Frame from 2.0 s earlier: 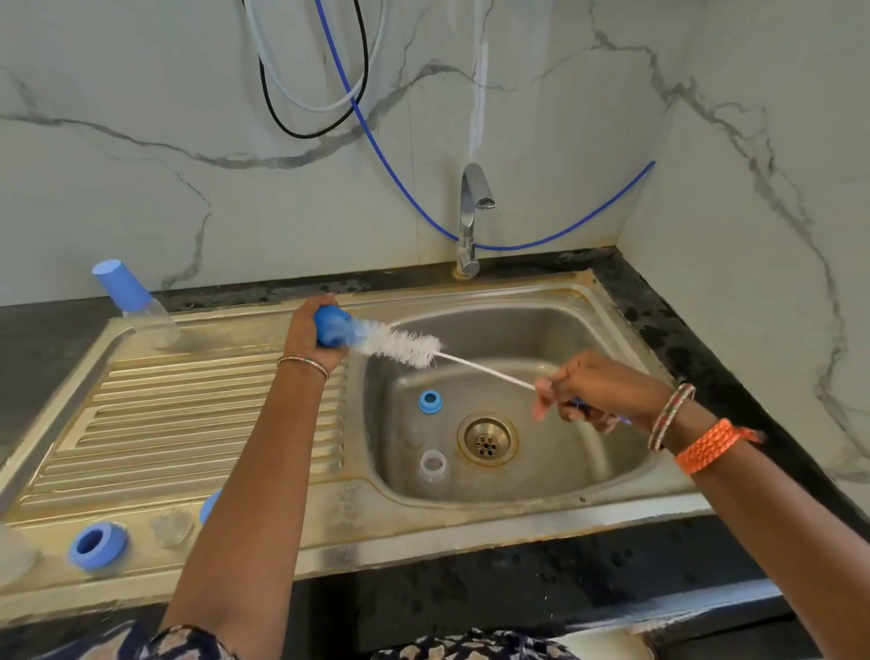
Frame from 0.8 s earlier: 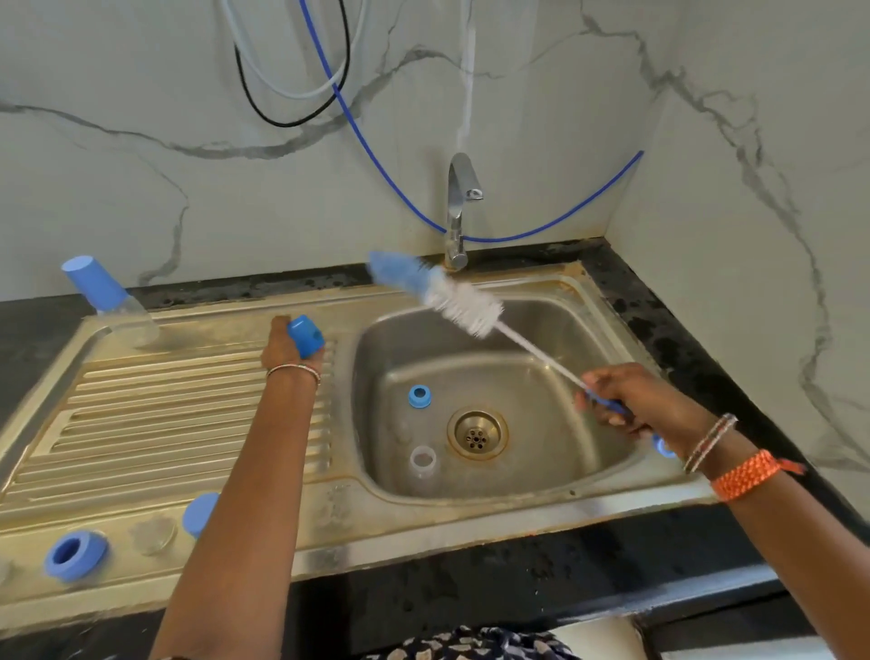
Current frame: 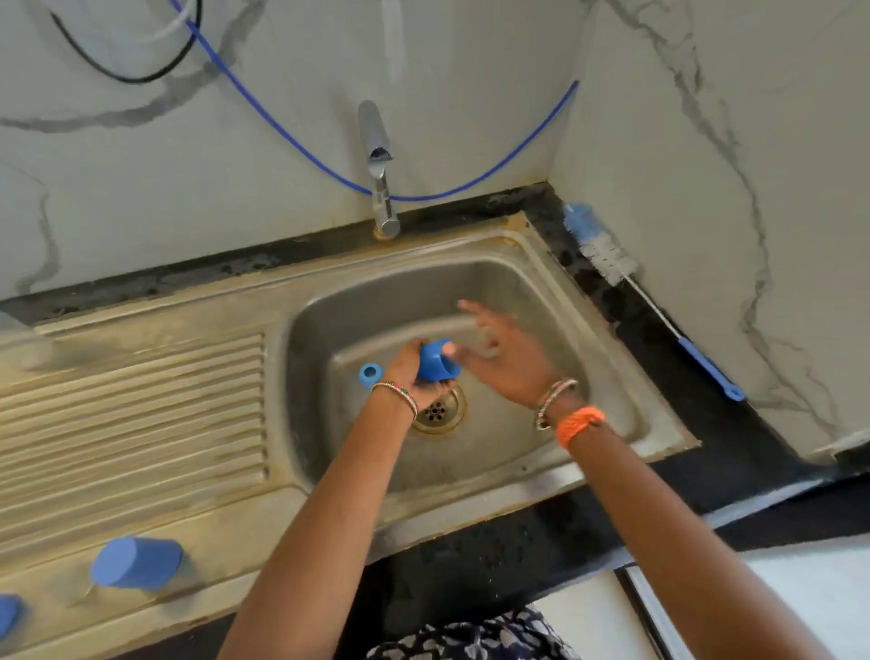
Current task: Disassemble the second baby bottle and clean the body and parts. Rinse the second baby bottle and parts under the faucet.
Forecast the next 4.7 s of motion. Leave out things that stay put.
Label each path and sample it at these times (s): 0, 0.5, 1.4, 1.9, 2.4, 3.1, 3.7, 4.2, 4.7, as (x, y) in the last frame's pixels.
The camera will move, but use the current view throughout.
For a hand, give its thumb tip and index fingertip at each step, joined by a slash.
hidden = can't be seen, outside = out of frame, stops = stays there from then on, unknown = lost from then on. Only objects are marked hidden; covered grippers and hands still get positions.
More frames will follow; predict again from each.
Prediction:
small blue bottle cap: (436, 362) (409, 426) (423, 450) stops
clear printed baby bottle body: (373, 454) (373, 454) (390, 361) (399, 307) (403, 291) (395, 291) (394, 276) (380, 258) (375, 259)
chrome faucet handle: (387, 225) (387, 225) (387, 225) (384, 220) (385, 212) (381, 202) stops
left hand: (436, 342)/(445, 346) (328, 393)/(328, 390) (368, 456)/(378, 448) (389, 300)/(382, 297) (391, 270)/(389, 270) (368, 262)/(367, 259) (379, 233)/(360, 229) (358, 239)/(363, 258) (364, 253)/(356, 256)
right hand: (452, 348)/(459, 316) (411, 446)/(408, 420) (425, 455)/(421, 428) (394, 206)/(381, 223) (377, 220)/(374, 218) (369, 239)/(369, 265) (381, 221)/(385, 252) (387, 223)/(390, 256) (388, 239)/(383, 250)

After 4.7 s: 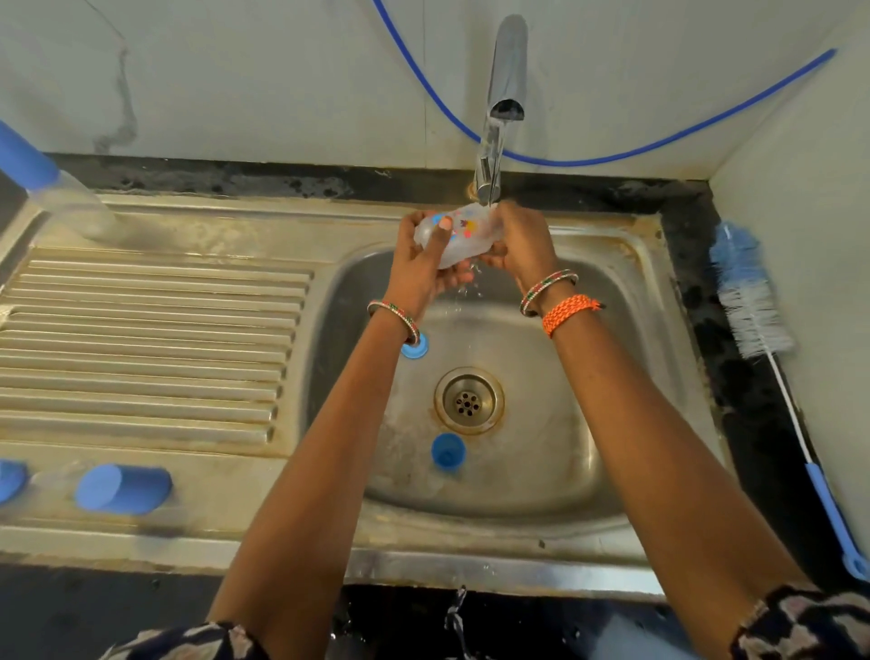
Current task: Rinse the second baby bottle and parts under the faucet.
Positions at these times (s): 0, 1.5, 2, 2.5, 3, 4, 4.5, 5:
clear printed baby bottle body: (459, 234) (461, 247) (474, 239) (473, 204) (475, 219) (459, 216) (472, 221) (467, 232)
left hand: (448, 223)/(439, 221) (418, 239)/(470, 272) (439, 228)/(458, 244) (475, 164)/(485, 202) (462, 173)/(492, 201) (419, 189)/(474, 198) (471, 202)/(484, 215) (449, 207)/(474, 222)
right hand: (483, 212)/(473, 225) (477, 190)/(470, 220) (440, 219)/(465, 202) (480, 171)/(470, 179) (483, 176)/(475, 181) (467, 180)/(449, 193) (490, 196)/(475, 198) (477, 229)/(479, 221)

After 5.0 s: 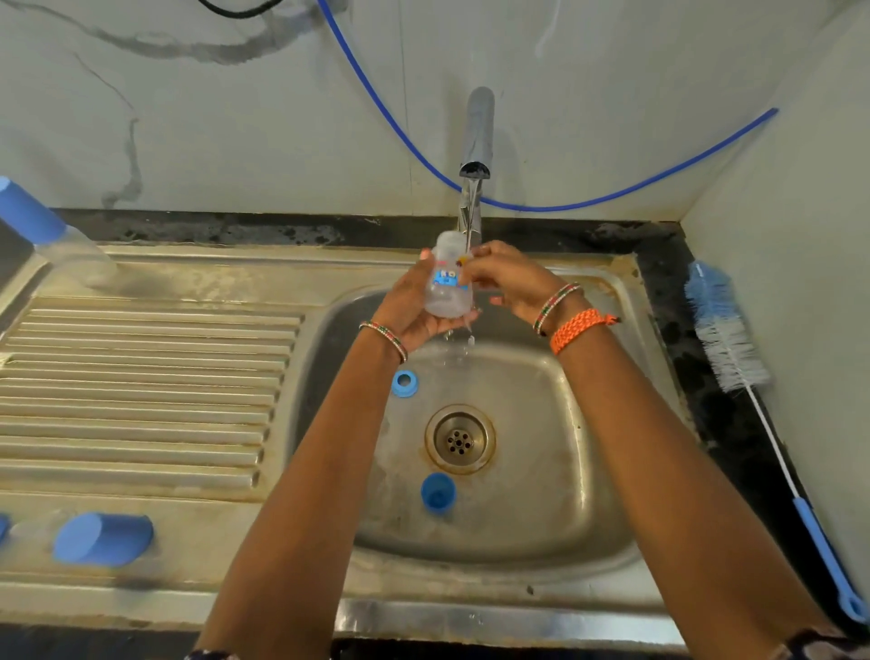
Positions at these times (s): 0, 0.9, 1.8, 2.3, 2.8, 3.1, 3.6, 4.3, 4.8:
clear printed baby bottle body: (449, 276) (460, 273) (447, 278) (444, 277) (449, 292) (446, 300) (439, 280) (406, 363) outside
left hand: (430, 253)/(456, 266) (415, 300)/(422, 284) (413, 306)/(415, 288) (412, 302)/(425, 294) (421, 317)/(432, 304) (410, 323)/(420, 309) (401, 315)/(410, 304) (425, 333)/(411, 334) outside
right hand: (456, 273)/(459, 266) (454, 266)/(470, 248) (470, 270)/(452, 270) (455, 280)/(440, 284) (439, 290)/(461, 265) (439, 292)/(456, 271) (439, 265)/(452, 256) (426, 383)/(418, 347) (2, 422)/(23, 352)

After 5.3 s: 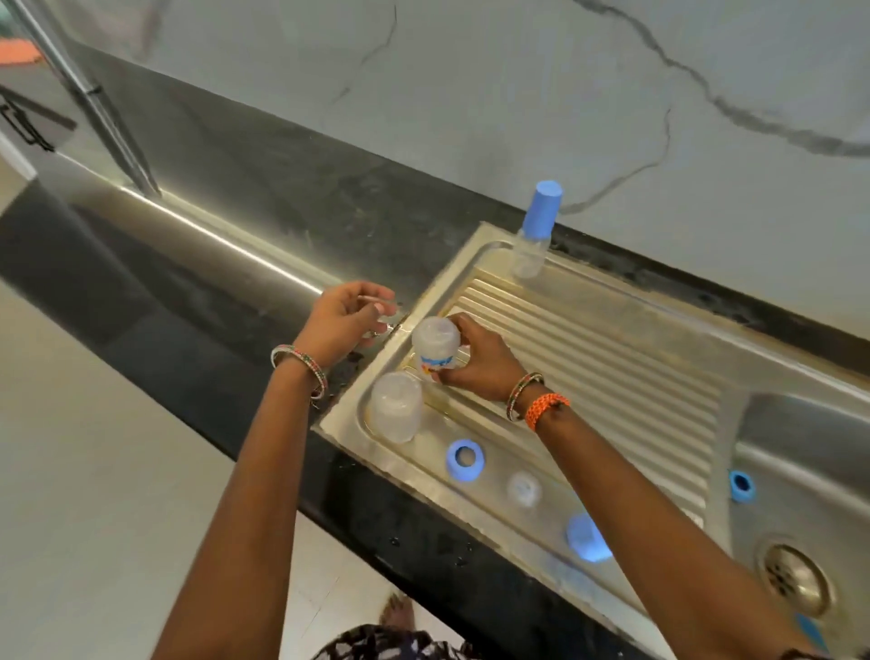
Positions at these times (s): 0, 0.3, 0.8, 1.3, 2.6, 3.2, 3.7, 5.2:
blue bottle screw ring: (741, 484) (741, 484) (741, 484) (741, 484) outside outside outside outside
left hand: (382, 304)/(392, 298) (379, 306)/(392, 298) (395, 306)/(405, 300) (563, 271)/(585, 262) outside outside outside outside
right hand: (433, 375)/(441, 333) (430, 371)/(433, 327) (420, 370)/(436, 316) (581, 361)/(586, 315) outside outside outside outside

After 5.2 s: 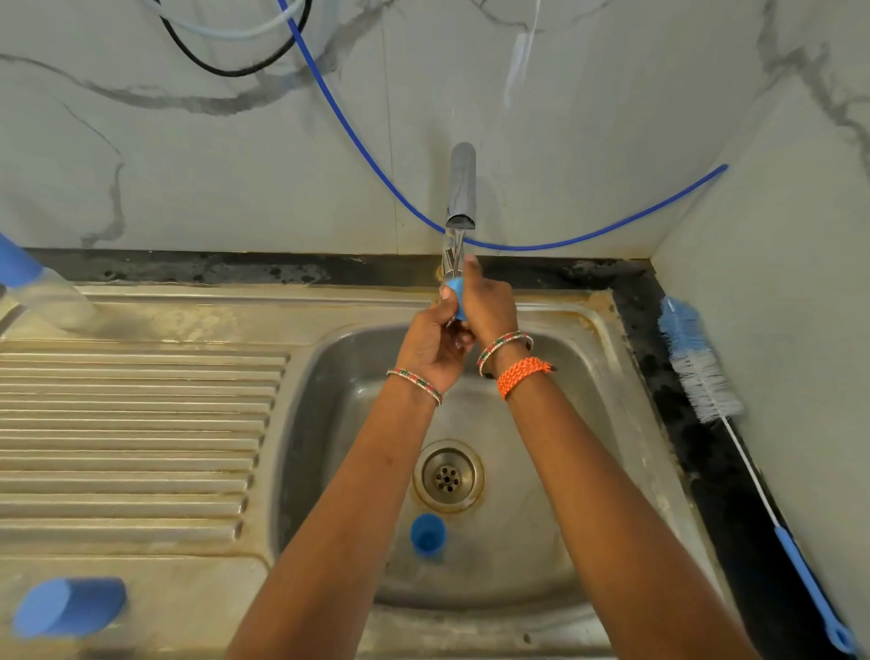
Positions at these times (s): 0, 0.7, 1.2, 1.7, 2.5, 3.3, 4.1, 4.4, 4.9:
blue bottle screw ring: (455, 297) (438, 292) (445, 303) (445, 311) (439, 305) (461, 302) (469, 301) (444, 348) (81, 423)
left hand: (453, 291)/(473, 297) (427, 287)/(454, 291) (433, 286)/(448, 284) (445, 279)/(448, 305) (429, 282)/(441, 311) (441, 298)/(441, 291) (468, 312)/(463, 304) (418, 377)/(420, 345) outside
right hand: (466, 255)/(455, 296) (435, 299)/(435, 288) (479, 344)/(443, 302) (461, 335)/(446, 320) (472, 346)/(441, 305) (477, 301)/(459, 297) (481, 284)/(465, 295) (429, 339)/(450, 335) (36, 453)/(48, 416)

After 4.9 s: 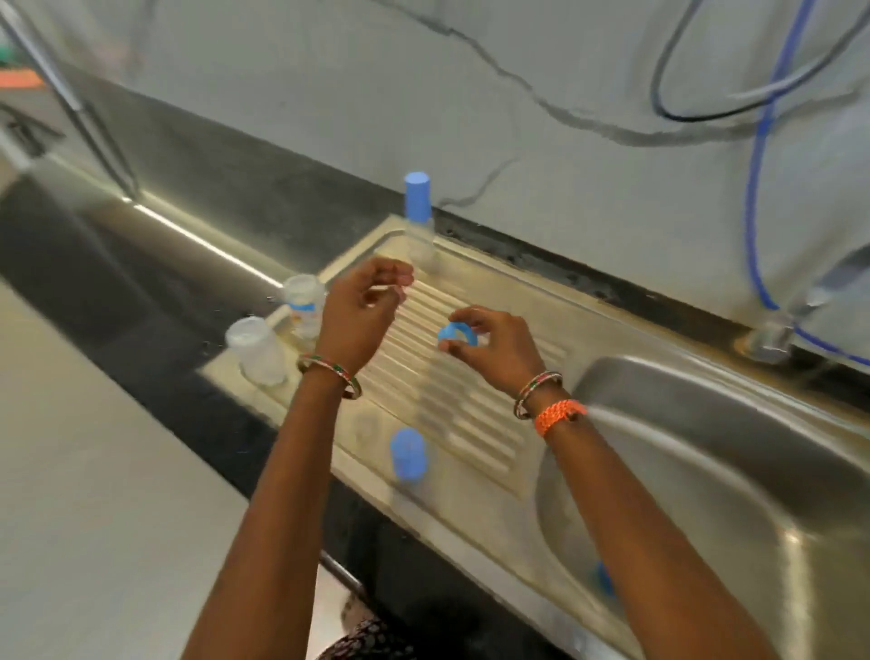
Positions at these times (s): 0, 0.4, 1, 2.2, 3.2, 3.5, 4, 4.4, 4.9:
blue bottle screw ring: (458, 336) (354, 349) (351, 357) stops
clear silicone bottle nipple: hidden hidden hidden (769, 390) (812, 369) (816, 358) (833, 368) (823, 363) (814, 382)
left hand: (402, 295)/(413, 276) (268, 271)/(276, 253) (464, 312)/(479, 301) (747, 380)/(744, 376) (769, 372)/(791, 360) (767, 333)/(775, 366) (784, 379)/(796, 382) (772, 349)/(789, 380) (718, 364)/(724, 367)
right hand: (440, 343)/(449, 323) (347, 359)/(346, 329) (495, 367)/(495, 334) (737, 390)/(750, 382) (807, 344)/(785, 378) (784, 364)/(766, 360) (827, 354)/(803, 375) (794, 365)/(794, 357) (767, 383)/(782, 363)

